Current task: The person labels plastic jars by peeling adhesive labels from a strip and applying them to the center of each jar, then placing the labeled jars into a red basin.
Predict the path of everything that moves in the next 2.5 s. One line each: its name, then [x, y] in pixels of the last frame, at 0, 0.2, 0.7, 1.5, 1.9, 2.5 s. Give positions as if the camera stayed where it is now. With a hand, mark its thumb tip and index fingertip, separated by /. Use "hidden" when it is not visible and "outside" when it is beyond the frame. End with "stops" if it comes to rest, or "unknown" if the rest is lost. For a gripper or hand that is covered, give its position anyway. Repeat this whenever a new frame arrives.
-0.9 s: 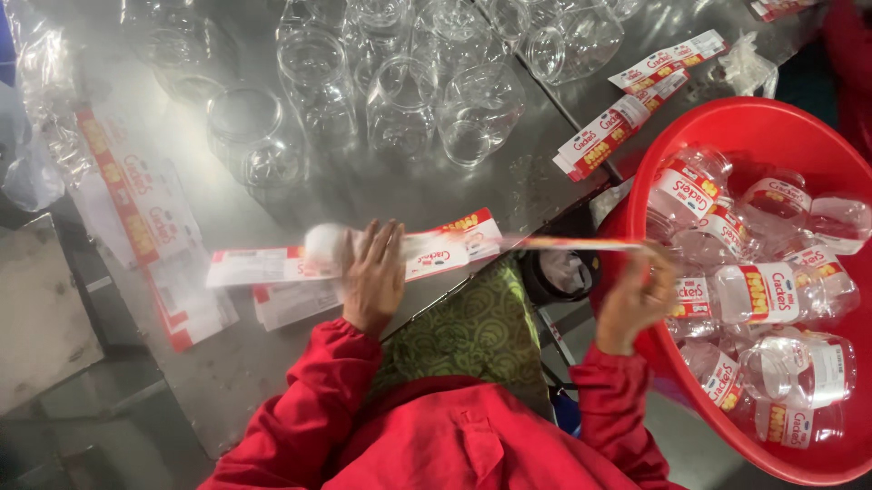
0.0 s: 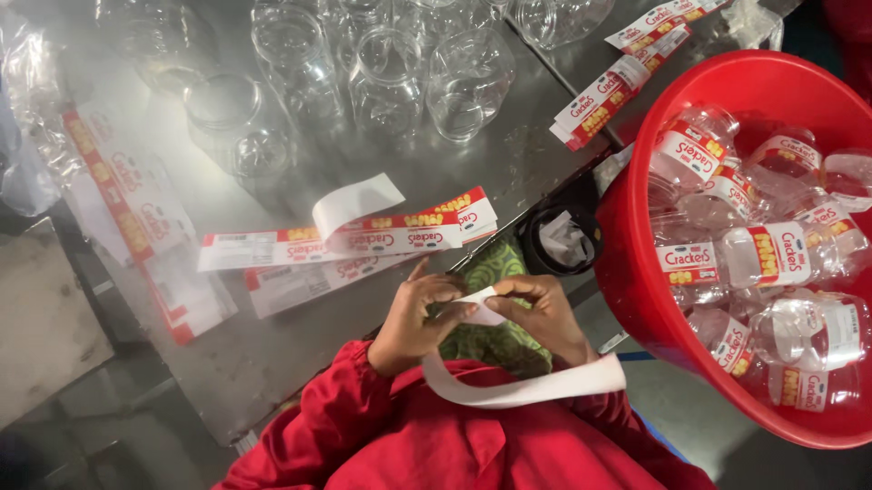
red and white Crackers label strip: [484, 396] [464, 399] [452, 394] [498, 351] [472, 320] [457, 326]
left hand: [469, 317]/[466, 295] [451, 308]/[455, 291] [447, 280]/[443, 272] [447, 328]/[451, 318] [436, 310]/[431, 277] [450, 311]/[451, 309]
right hand: [488, 306]/[485, 302] [467, 302]/[469, 287] [531, 263]/[514, 268] [477, 334]/[476, 326] [495, 316]/[496, 311] [467, 300]/[456, 303]

